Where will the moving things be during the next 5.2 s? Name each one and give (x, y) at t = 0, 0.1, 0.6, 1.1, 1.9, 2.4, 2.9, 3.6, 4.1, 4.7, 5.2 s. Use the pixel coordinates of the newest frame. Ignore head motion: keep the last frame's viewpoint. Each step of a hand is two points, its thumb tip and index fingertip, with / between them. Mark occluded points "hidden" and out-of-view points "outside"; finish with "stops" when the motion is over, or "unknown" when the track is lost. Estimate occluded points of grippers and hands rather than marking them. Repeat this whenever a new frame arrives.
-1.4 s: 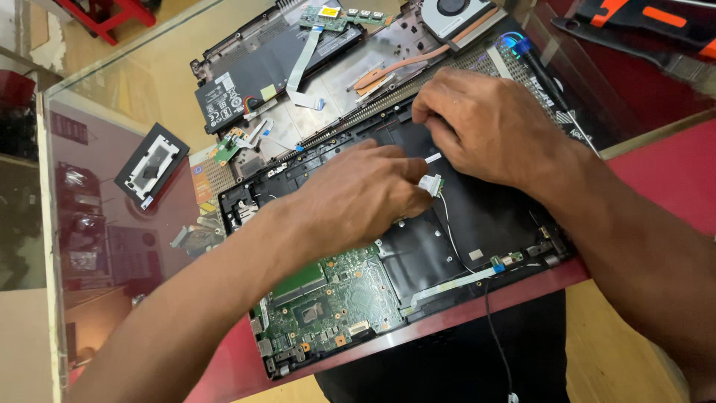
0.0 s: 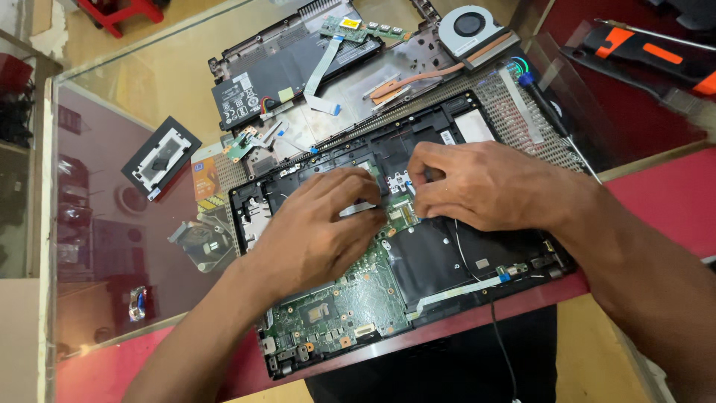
green laptop motherboard: (342, 280) (344, 279) (339, 282) (341, 280) (346, 280) (345, 281) (339, 285) (334, 285) (345, 284) (400, 276) (386, 276)
left hand: (386, 231)/(382, 224) (380, 232)/(377, 223) (368, 234)/(369, 223) (343, 226)/(354, 215) (273, 204)/(287, 191) (236, 243)/(248, 222) (285, 264)/(281, 240) (233, 249)/(256, 232) (242, 252)/(247, 251) (271, 258)/(269, 254) (274, 252)/(269, 256)
right hand: (427, 218)/(422, 219) (427, 216)/(426, 218) (441, 204)/(430, 207) (423, 235)/(410, 207) (427, 236)/(414, 200) (429, 229)/(414, 197) (428, 231)/(410, 191) (423, 231)/(401, 196) (444, 239)/(424, 197) (516, 207)/(498, 175) (503, 214)/(489, 174)

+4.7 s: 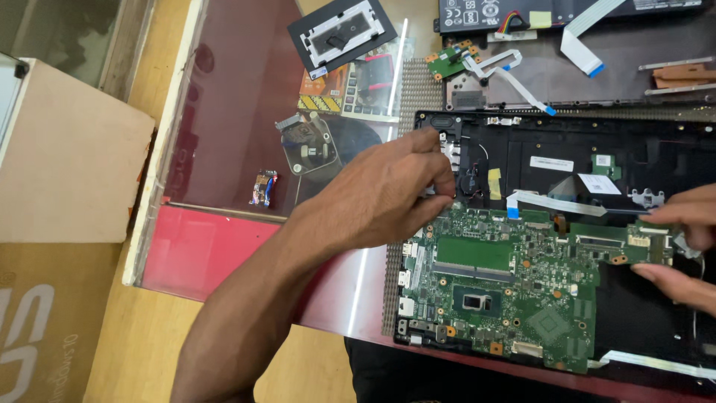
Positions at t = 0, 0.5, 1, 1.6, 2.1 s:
green laptop motherboard: (515, 278) (519, 277) (517, 275) (516, 274) (501, 265)
left hand: (445, 209)/(442, 202) (448, 203)/(442, 205) (451, 201)/(442, 198) (449, 199)/(442, 195) (442, 315)/(440, 304)
right hand: (648, 261)/(649, 218) (656, 269)/(666, 218) (661, 274)/(678, 214) (644, 276)/(636, 213) (636, 246)/(611, 212)

